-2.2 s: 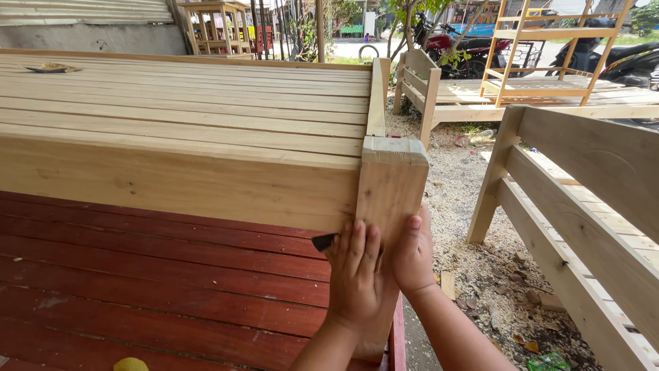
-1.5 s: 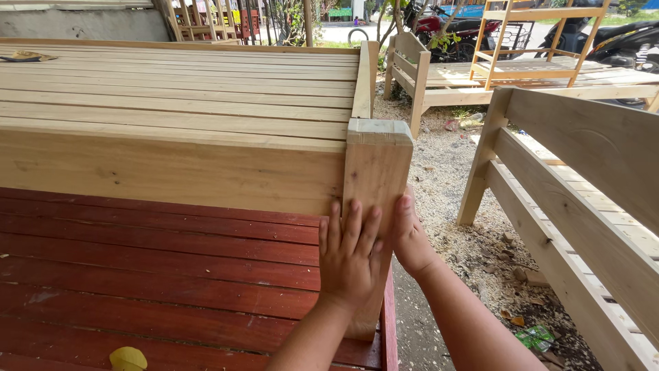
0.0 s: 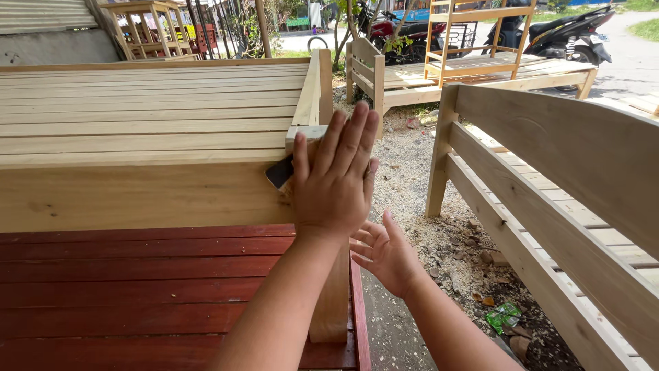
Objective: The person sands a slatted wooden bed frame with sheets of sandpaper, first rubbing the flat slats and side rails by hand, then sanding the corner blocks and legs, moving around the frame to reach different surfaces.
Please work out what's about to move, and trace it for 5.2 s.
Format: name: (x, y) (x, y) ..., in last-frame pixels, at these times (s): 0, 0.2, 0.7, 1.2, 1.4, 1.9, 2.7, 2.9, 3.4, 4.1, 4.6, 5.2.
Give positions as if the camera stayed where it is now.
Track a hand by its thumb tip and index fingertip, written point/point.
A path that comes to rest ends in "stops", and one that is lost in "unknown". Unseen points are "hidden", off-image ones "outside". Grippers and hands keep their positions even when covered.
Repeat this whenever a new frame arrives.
folded sandpaper sheet: (282, 173) (298, 251) (278, 189) (278, 229) (268, 210) (271, 222) (313, 275) (323, 221) (312, 227) (309, 226) (307, 232) (308, 232)
left hand: (365, 185)/(366, 150) (365, 258)/(373, 227) (360, 196)/(365, 162) (352, 241)/(363, 214) (349, 218)/(358, 189) (347, 230)/(354, 202) (306, 260)/(313, 244) (314, 236)/(334, 239) (306, 217)/(325, 214) (308, 223)/(324, 226) (306, 225)/(324, 228) (304, 224)/(317, 220)
right hand: (387, 208)/(348, 218) (390, 222)/(356, 231) (383, 245)/(356, 258) (380, 258)/(354, 268) (374, 251)/(348, 264) (376, 249)/(349, 253) (361, 218)/(371, 201) (359, 215)/(368, 199) (352, 215)/(367, 201) (345, 216)/(356, 206) stops

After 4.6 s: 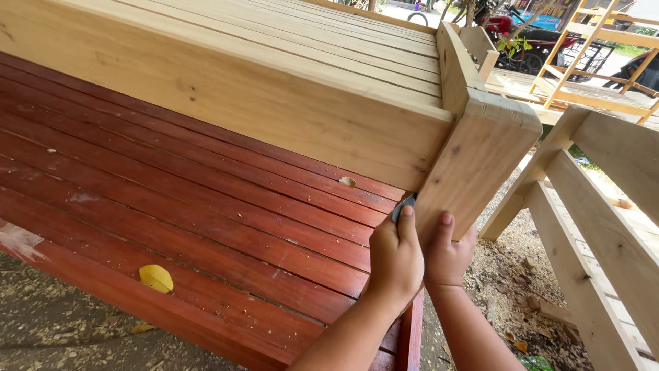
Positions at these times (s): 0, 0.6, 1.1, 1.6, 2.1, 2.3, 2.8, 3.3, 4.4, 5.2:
folded sandpaper sheet: (403, 207) (405, 208) (400, 206) (407, 214) (397, 232) (377, 260) (374, 260) (374, 258) (406, 196) (376, 249)
left hand: (408, 200)/(419, 210) (407, 198)/(415, 200) (401, 219)/(414, 220) (398, 220)/(408, 205) (391, 233)/(404, 227) (378, 241)/(395, 237) (374, 238)/(392, 237) (373, 245)/(388, 248) (405, 203)/(422, 206) (378, 237)/(390, 236)
right hand: (449, 208)/(454, 200) (449, 208)/(453, 201) (446, 210)/(454, 204) (464, 203)/(469, 194) (467, 207)/(475, 194) (467, 206)/(474, 193) (437, 209)/(463, 199) (425, 215)/(459, 204) (426, 208)/(458, 199) (419, 212)/(450, 202)

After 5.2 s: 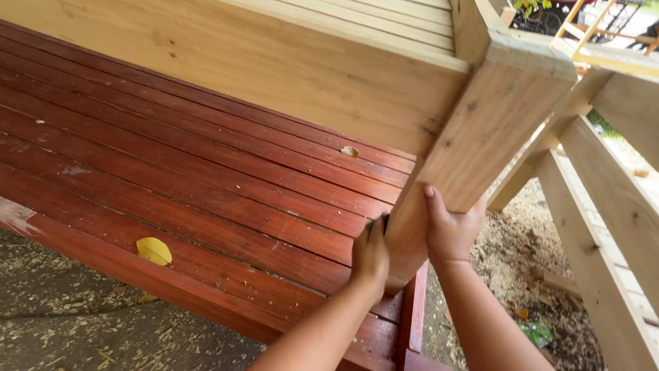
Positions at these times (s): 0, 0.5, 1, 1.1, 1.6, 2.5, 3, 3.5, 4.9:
folded sandpaper sheet: (381, 222) (394, 173) (368, 197) (363, 238) (357, 230) (358, 284) (358, 253) (359, 223) (367, 228)
left hand: (383, 209)/(396, 208) (391, 184)/(407, 184) (372, 203)/(388, 197) (367, 219)/(380, 207) (362, 217)/(377, 211) (370, 235)/(383, 234) (368, 199)/(384, 199) (370, 210)/(382, 209) (369, 217)/(382, 211)
right hand: (427, 182)/(461, 171) (416, 188)/(450, 173) (398, 193)/(436, 182) (397, 193)/(435, 183) (395, 193)/(436, 182) (396, 192)/(437, 182) (397, 193)/(436, 180) (400, 193)/(436, 181) (407, 193)/(442, 177)

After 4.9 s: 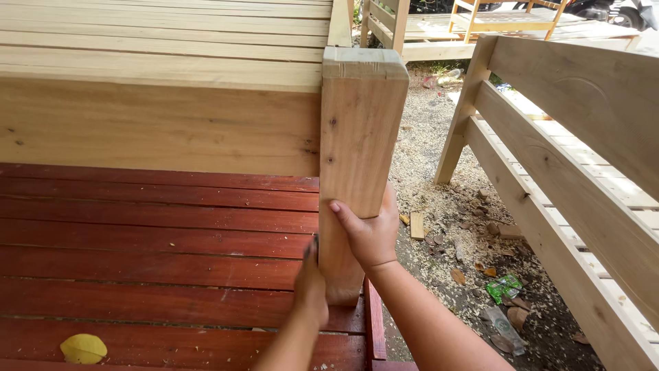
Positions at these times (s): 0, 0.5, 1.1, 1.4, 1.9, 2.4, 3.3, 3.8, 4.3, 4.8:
folded sandpaper sheet: (313, 245) (313, 230) (312, 197) (307, 187) (311, 195) (310, 192) (312, 251) (313, 218) (316, 214) (319, 196)
left hand: (310, 234)/(325, 223) (309, 226)/(328, 217) (309, 209)/(327, 200) (311, 189)/(335, 184) (310, 188)/(330, 184) (311, 196)/(331, 193) (308, 225)/(321, 212) (309, 210)/(329, 197) (310, 222)/(331, 213) (315, 211)/(330, 201)

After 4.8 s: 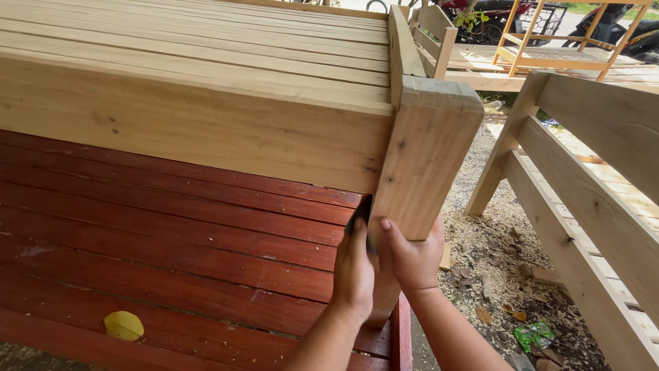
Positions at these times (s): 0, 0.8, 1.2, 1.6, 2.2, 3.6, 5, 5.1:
folded sandpaper sheet: (360, 214) (350, 255) (345, 277) (355, 228) (346, 274) (371, 288) (346, 246) (363, 298)
left hand: (356, 229)/(369, 220) (349, 251)/(365, 246) (345, 265)/(360, 264) (352, 239)/(367, 229) (345, 265)/(357, 249) (400, 298)/(439, 285) (376, 286)/(416, 282) (373, 305)/(409, 303)
right hand: (385, 220)/(411, 203) (385, 218)/(411, 203) (383, 221)/(409, 203) (381, 220)/(409, 202) (392, 212)/(413, 195) (467, 263)/(435, 266) (415, 293)/(411, 285) (406, 301)/(402, 284)

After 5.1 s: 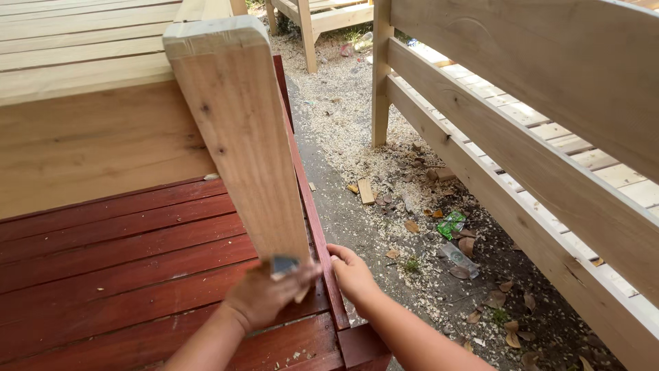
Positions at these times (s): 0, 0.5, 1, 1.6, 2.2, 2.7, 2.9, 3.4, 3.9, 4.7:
folded sandpaper sheet: (283, 267) (291, 277) (285, 269) (273, 282) (269, 281) (290, 276) (262, 287) (280, 284) (264, 285) (246, 276)
left hand: (295, 269)/(327, 251) (298, 282)/(332, 263) (292, 286)/(324, 266) (291, 307)/(320, 282) (288, 306)/(308, 285) (303, 307)/(307, 297) (298, 308)/(305, 294) (294, 309)/(299, 298) (294, 305)/(303, 292) (289, 297)/(301, 279)

